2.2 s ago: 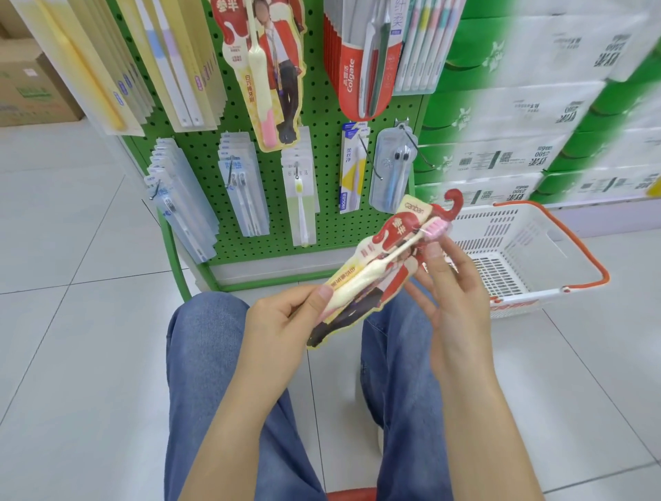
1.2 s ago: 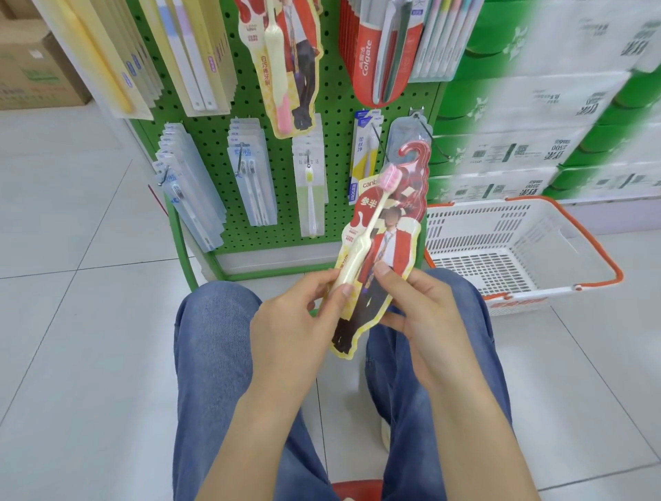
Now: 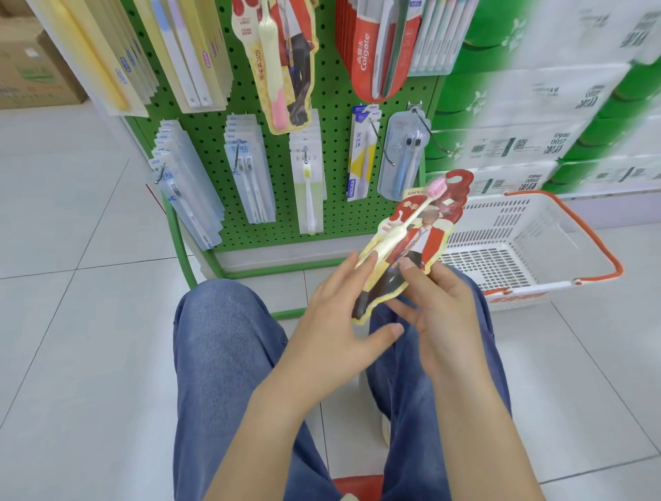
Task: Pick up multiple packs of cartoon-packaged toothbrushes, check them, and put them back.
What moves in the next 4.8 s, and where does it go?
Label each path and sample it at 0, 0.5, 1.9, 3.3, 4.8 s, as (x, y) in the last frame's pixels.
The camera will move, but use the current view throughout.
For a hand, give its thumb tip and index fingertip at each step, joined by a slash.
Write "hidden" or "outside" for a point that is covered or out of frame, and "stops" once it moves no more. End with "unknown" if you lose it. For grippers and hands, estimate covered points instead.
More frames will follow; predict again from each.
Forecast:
red and yellow cartoon toothbrush pack: (410, 241) (369, 223) (387, 273) (398, 269) (382, 264)
left hand: (402, 325)/(382, 246) (350, 282)/(358, 253) (367, 295)/(363, 279) (379, 315)/(373, 299) (356, 295)/(370, 289)
right hand: (401, 262)/(391, 258) (404, 251)/(400, 238) (393, 260)/(385, 269) (412, 258)/(405, 253) (399, 270)/(390, 260)

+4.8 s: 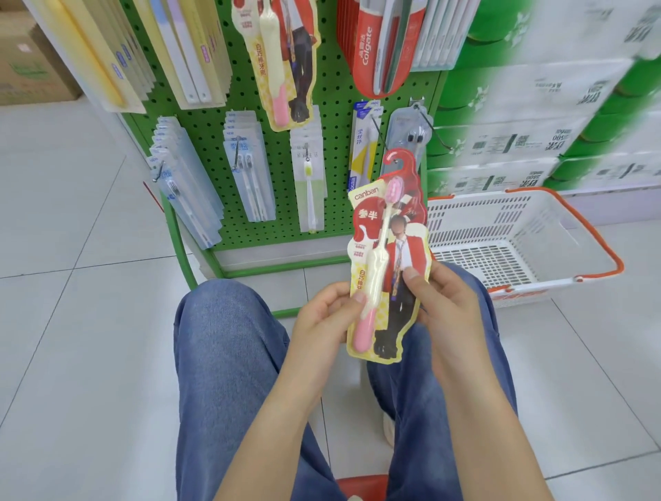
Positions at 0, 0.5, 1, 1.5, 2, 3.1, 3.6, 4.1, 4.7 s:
red and yellow cartoon toothbrush pack: (387, 263) (373, 221) (358, 44) outside outside outside outside outside hidden
left hand: (361, 295)/(375, 290) (346, 186)/(349, 185) (325, 61)/(326, 63) outside outside outside outside outside outside
right hand: (405, 270)/(395, 260) (392, 232)/(383, 226) outside outside outside outside outside outside outside

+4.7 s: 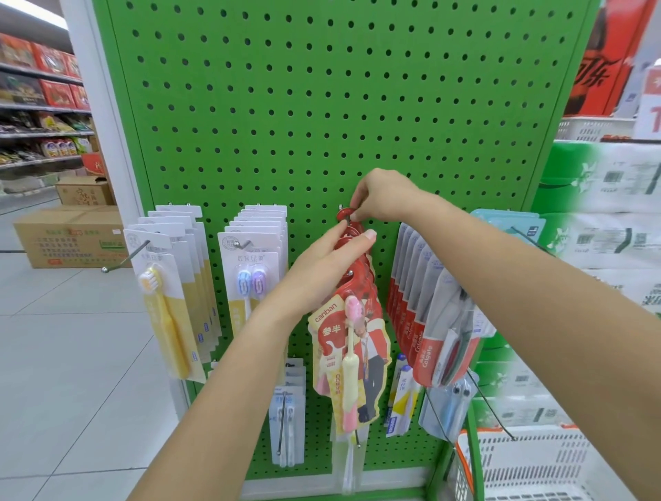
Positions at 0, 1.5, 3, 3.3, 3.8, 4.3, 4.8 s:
red and yellow cartoon toothbrush pack: (362, 258) (443, 350) outside outside outside outside outside
left hand: (375, 229)/(355, 213) (408, 278)/(398, 244) outside outside outside outside outside
right hand: (347, 216)/(350, 210) (458, 217)/(431, 226) outside outside outside outside outside

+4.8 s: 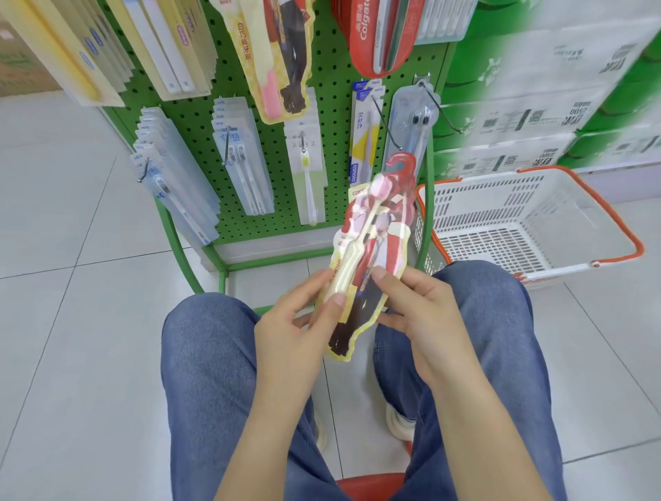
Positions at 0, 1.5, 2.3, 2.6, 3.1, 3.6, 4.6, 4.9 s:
red and yellow cartoon toothbrush pack: (372, 256) (379, 257) (377, 292) (370, 260) (351, 229) (325, 96) outside outside
left hand: (339, 294)/(333, 265) (345, 305)/(360, 292) (365, 319)/(362, 298) (379, 306)/(322, 237) (335, 275)/(352, 236) (303, 145)/(311, 113) outside outside
right hand: (374, 271)/(357, 273) (401, 262)/(391, 264) (385, 239)/(401, 228) (377, 232)/(392, 210) (373, 209)/(370, 199) outside outside outside

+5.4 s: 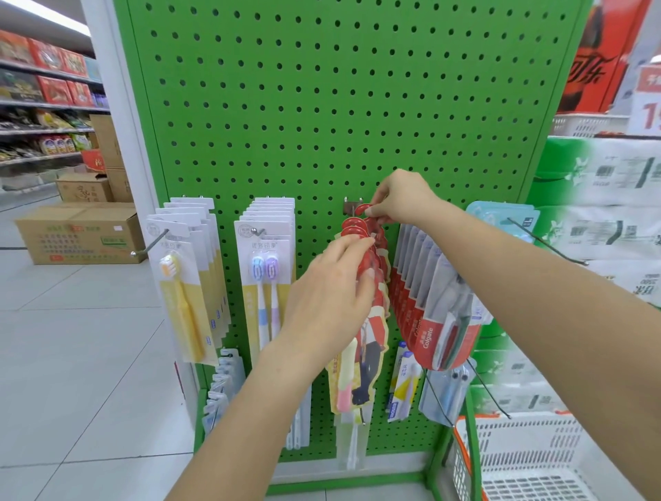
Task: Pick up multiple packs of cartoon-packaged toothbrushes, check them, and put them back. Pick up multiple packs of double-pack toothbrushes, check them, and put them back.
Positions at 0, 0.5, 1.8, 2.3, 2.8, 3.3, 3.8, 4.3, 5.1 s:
red and yellow cartoon toothbrush pack: (379, 269) (371, 258) hidden hidden hidden hidden hidden hidden hidden
white and yellow double toothbrush pack: (265, 292) (265, 292) (265, 292) (272, 297) (247, 305) (301, 418) (348, 489) outside outside
left hand: (368, 262)/(374, 226) (381, 285)/(345, 230) (242, 261)/(220, 231) (233, 244)/(236, 245) (178, 251)/(182, 255) (258, 386)/(261, 390) (328, 470)/(337, 466) outside outside
right hand: (365, 212)/(372, 212) (357, 212)/(359, 213) (283, 218)/(286, 220) (272, 213)/(280, 216) (278, 188)/(275, 185) (325, 408)/(314, 427) outside outside outside

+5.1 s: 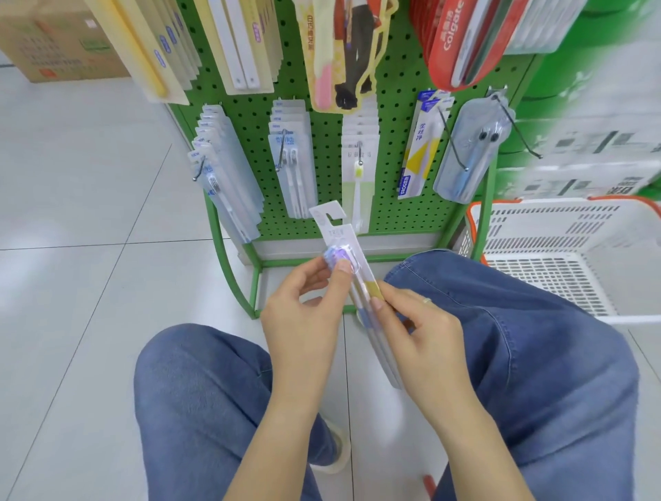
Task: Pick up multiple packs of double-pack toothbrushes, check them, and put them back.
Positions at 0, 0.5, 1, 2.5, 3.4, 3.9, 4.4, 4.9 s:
white and yellow double toothbrush pack: (358, 291) (369, 304) (398, 289) (402, 274) (362, 306) (358, 310) (364, 279) (379, 272)
left hand: (343, 259)/(338, 251) (345, 266)/(321, 243) (369, 317)/(384, 317) (392, 349)/(386, 322) (373, 257)/(365, 249) (356, 230)/(365, 249) (365, 243)/(376, 246) (343, 216)/(356, 203)
right hand: (379, 299)/(360, 277) (380, 296)/(365, 284) (410, 284)/(407, 263) (407, 292)/(395, 276) (376, 332)/(358, 320) (373, 342)/(358, 326) (344, 316)/(347, 259) (389, 260)/(375, 245)

